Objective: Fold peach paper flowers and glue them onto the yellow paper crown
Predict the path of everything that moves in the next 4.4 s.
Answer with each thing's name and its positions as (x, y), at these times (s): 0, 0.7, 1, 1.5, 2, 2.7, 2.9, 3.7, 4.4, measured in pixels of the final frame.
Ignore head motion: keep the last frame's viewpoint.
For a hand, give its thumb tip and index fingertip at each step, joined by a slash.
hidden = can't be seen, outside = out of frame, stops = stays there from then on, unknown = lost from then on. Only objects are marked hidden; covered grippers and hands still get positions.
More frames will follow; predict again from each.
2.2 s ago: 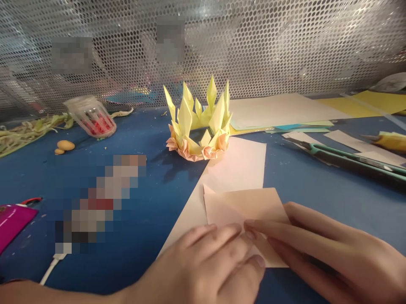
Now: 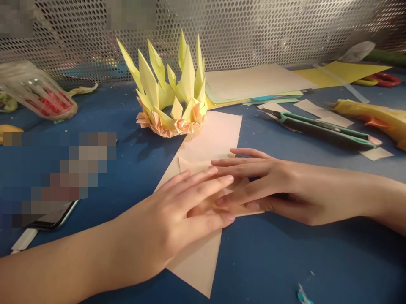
small peach folding paper: (216, 190) (215, 194) (217, 194) (221, 194) (212, 188) (213, 195) (212, 194) (210, 191) (207, 195)
left hand: (195, 222)/(234, 220) (205, 208)/(217, 198) (204, 217)/(217, 223) (199, 218)/(230, 220) (199, 221)/(232, 219) (187, 222)/(206, 231) (180, 220)/(208, 229) (179, 220)/(207, 226) (205, 216)/(200, 165)
right hand: (248, 196)/(212, 209) (249, 205)/(228, 227) (249, 204)/(227, 227) (256, 202)/(256, 226) unknown

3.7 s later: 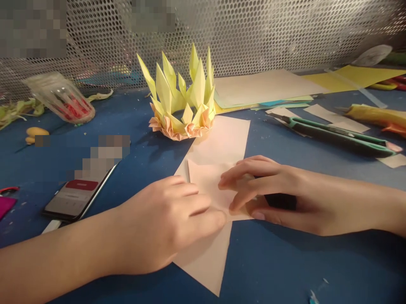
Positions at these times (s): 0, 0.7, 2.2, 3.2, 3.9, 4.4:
small peach folding paper: (219, 193) (216, 197) (220, 203) (221, 206) (223, 226) (212, 225)
green and black utility knife: (336, 137) (336, 137) (336, 137) (336, 137) (311, 126) (283, 151)
left hand: (189, 219)/(216, 227) (214, 216)/(209, 168) (214, 218)/(215, 170) (181, 214)/(216, 170) (233, 242)/(208, 209) (212, 208)/(217, 181)
right hand: (249, 213)/(232, 218) (250, 210)/(224, 215) (262, 210)/(212, 227) (247, 200)/(238, 212) (287, 125)/(295, 113) (261, 158)/(244, 146)

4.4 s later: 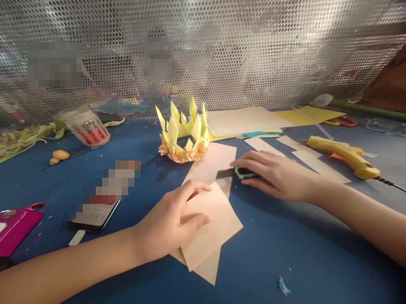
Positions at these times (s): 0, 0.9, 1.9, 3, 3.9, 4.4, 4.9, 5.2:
small peach folding paper: (208, 226) (203, 218) (207, 222) stops
green and black utility knife: (257, 172) (255, 184) (254, 189) (250, 187) (252, 190) (250, 189) stops
left hand: (208, 214)/(211, 194) (194, 200)/(205, 201) (217, 229)/(225, 199) (212, 226)/(225, 198) (212, 226)/(225, 198) (210, 226)/(221, 195) (207, 219)/(223, 203) (205, 221)/(220, 212)
right hand: (242, 177)/(231, 168) (244, 200)/(221, 193) (241, 205)/(222, 197) (237, 206)/(217, 194) (237, 211)/(223, 199) (237, 209)/(218, 198) (235, 208)/(223, 200) (232, 209)/(218, 199)

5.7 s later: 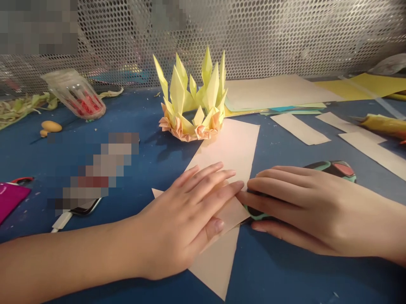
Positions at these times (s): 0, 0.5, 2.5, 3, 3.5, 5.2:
small peach folding paper: (223, 218) (220, 217) (217, 217) (208, 219) (220, 224) (220, 214)
green and black utility knife: (295, 193) (292, 194) hidden (288, 201) (287, 198) hidden
left hand: (222, 219)/(241, 185) (225, 220)/(238, 183) (220, 211)/(224, 199) (199, 208)/(217, 197) (222, 220)/(242, 193) (235, 220)/(234, 172)

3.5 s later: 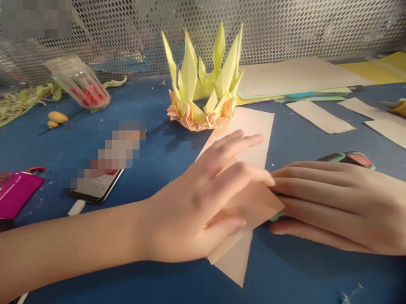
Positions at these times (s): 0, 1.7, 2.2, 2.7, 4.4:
small peach folding paper: (238, 213) (235, 203) (235, 200) stops
green and black utility knife: (314, 187) hidden hidden (309, 188) (296, 203)
left hand: (239, 210)/(262, 182) (252, 209)/(248, 162) (250, 205)/(247, 162) (246, 195)/(239, 155) (242, 186)/(239, 153)

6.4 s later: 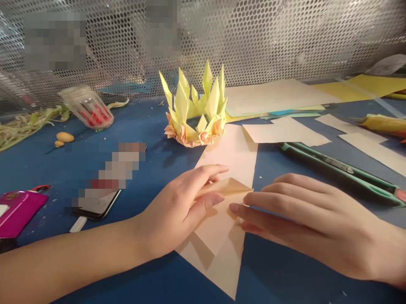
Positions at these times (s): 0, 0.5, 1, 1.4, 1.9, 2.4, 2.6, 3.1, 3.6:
small peach folding paper: (219, 215) (227, 221) (231, 218) (225, 198) (224, 194) (229, 195) (228, 195) (228, 198) (239, 204)
left hand: (224, 193)/(231, 172) (220, 184)/(235, 174) (206, 180)/(230, 175) (234, 208)/(230, 180) (220, 212)/(236, 219) (209, 208)/(223, 225) (195, 219)/(203, 237) (164, 224)/(170, 241) (207, 213)/(243, 192)
right hand: (259, 216)/(237, 220) (267, 201)/(250, 213) (274, 199)/(252, 206) (263, 193)/(250, 197) (267, 195)/(234, 212) (283, 198)/(254, 221) (290, 195)/(263, 221) (295, 188)/(272, 222) (255, 210)/(231, 179)

